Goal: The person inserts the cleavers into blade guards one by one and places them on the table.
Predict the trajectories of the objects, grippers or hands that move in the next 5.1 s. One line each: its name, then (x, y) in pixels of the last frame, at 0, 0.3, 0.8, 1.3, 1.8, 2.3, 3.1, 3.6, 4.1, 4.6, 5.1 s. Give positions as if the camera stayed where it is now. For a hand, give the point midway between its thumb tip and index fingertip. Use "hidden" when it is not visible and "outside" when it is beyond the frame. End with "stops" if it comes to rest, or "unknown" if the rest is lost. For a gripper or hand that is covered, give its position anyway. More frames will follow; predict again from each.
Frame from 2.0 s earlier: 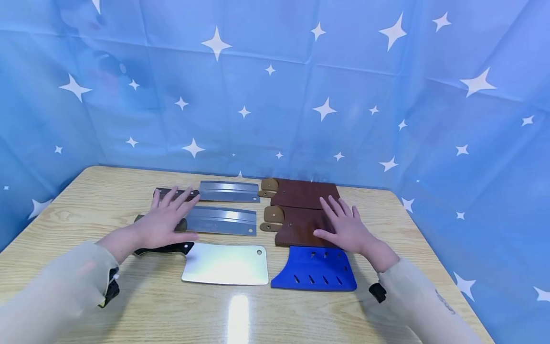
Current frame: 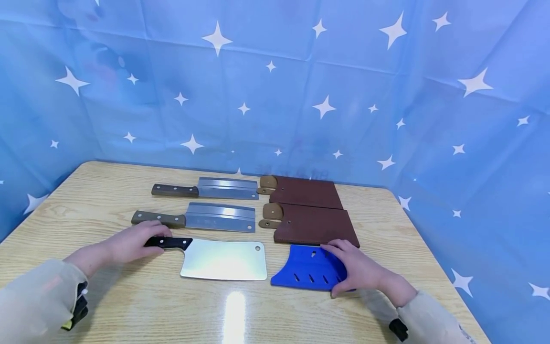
cleaver with black handle: (205, 257) (204, 257) (209, 238) (217, 226) (219, 227) (219, 227) (224, 228) (225, 240) (224, 246) (221, 260) (227, 246)
blue plastic blade guard: (315, 269) (316, 269) (315, 271) (311, 253) (309, 254) (308, 253) (310, 250) (310, 249) (311, 252) (306, 266) (306, 250)
left hand: (175, 247) (174, 245) (173, 235) (182, 226) (183, 225) (184, 226) (186, 232) (187, 239) (185, 243) (188, 248) (191, 241)
right hand: (331, 270) (332, 272) (331, 270) (329, 256) (327, 256) (326, 255) (326, 252) (328, 251) (329, 253) (323, 262) (324, 251)

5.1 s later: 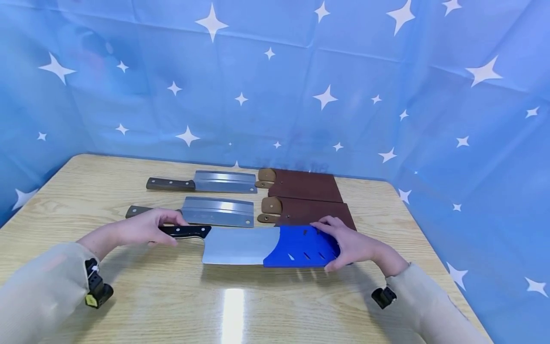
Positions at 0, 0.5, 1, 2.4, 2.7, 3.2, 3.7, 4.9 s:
cleaver with black handle: (225, 243) (224, 239) (241, 239) (243, 246) (242, 250) stops
blue plastic blade guard: (306, 247) (306, 244) (289, 244) (277, 254) (275, 258) stops
left hand: (188, 238) (189, 233) (207, 233) (202, 240) (202, 245) (202, 248) (197, 227) (171, 216)
right hand: (324, 248) (323, 244) (306, 243) (296, 254) (293, 259) (292, 263) (296, 246) (324, 219)

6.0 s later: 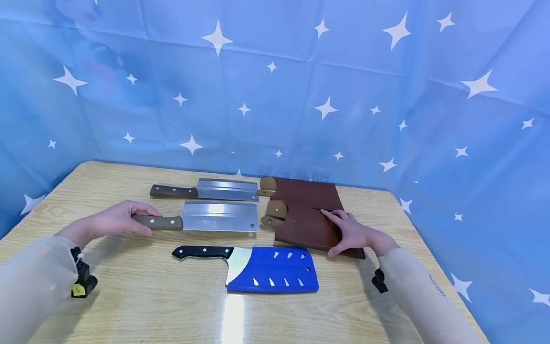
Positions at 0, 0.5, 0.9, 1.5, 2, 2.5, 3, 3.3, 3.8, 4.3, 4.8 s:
cleaver with light wooden handle: (196, 218) (201, 214) (205, 214) (212, 215) (222, 215) (227, 213) (232, 212) (235, 211) (240, 206) (241, 205) (235, 210)
brown leather blade guard: (315, 228) (311, 226) (308, 225) (301, 224) (297, 221) (291, 218) (287, 215) (283, 214) (278, 212) stops
left hand: (163, 226) (168, 221) (172, 221) (179, 223) (192, 221) (197, 219) (202, 218) (208, 216) (217, 213) (220, 211) (228, 212)
right hand: (332, 231) (328, 230) (325, 228) (319, 226) (314, 223) (309, 219) (305, 216) (301, 215) (297, 212) (295, 212) (291, 213)

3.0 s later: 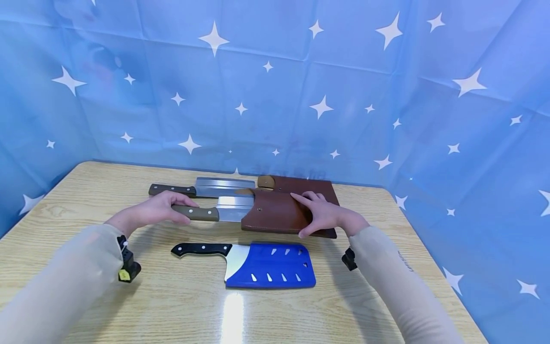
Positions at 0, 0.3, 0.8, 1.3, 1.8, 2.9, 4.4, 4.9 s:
cleaver with light wooden handle: (229, 210) (233, 208) (238, 204) (238, 203) (233, 208) (224, 220) (223, 224) (223, 224)
brown leather blade guard: (284, 212) (281, 211) (275, 209) (274, 209) (271, 209) (264, 220) (264, 225) (264, 225)
left hand: (201, 215) (206, 214) (215, 211) (218, 209) (226, 209) (226, 221) (206, 188) (194, 187)
right hand: (302, 213) (298, 212) (294, 210) (292, 209) (288, 210) (282, 219) (307, 183) (306, 182)

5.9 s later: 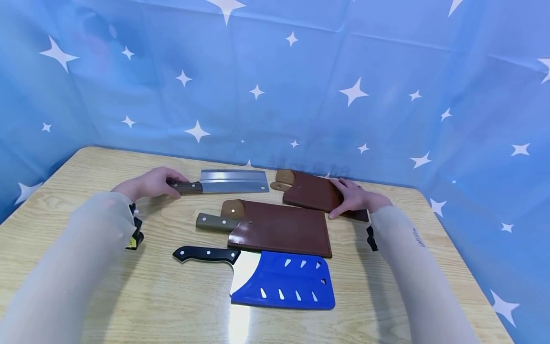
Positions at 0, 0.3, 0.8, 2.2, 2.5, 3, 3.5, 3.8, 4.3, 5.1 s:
cleaver with dark wooden handle: (212, 183) (210, 183) (205, 184) (211, 174) (215, 177) (212, 182) (230, 184) (238, 182) (246, 176) (237, 178)
brown leather blade guard: (321, 193) (321, 193) (322, 189) (317, 190) (315, 191) (314, 196) (300, 194) (295, 189) (285, 185) (278, 180)
left hand: (191, 190) (189, 190) (182, 192) (186, 181) (190, 186) (187, 187) (206, 189) (215, 187) (229, 185) (240, 181)
right hand: (336, 196) (337, 197) (340, 193) (336, 193) (334, 193) (331, 196) (318, 195) (314, 191) (304, 186) (296, 181)

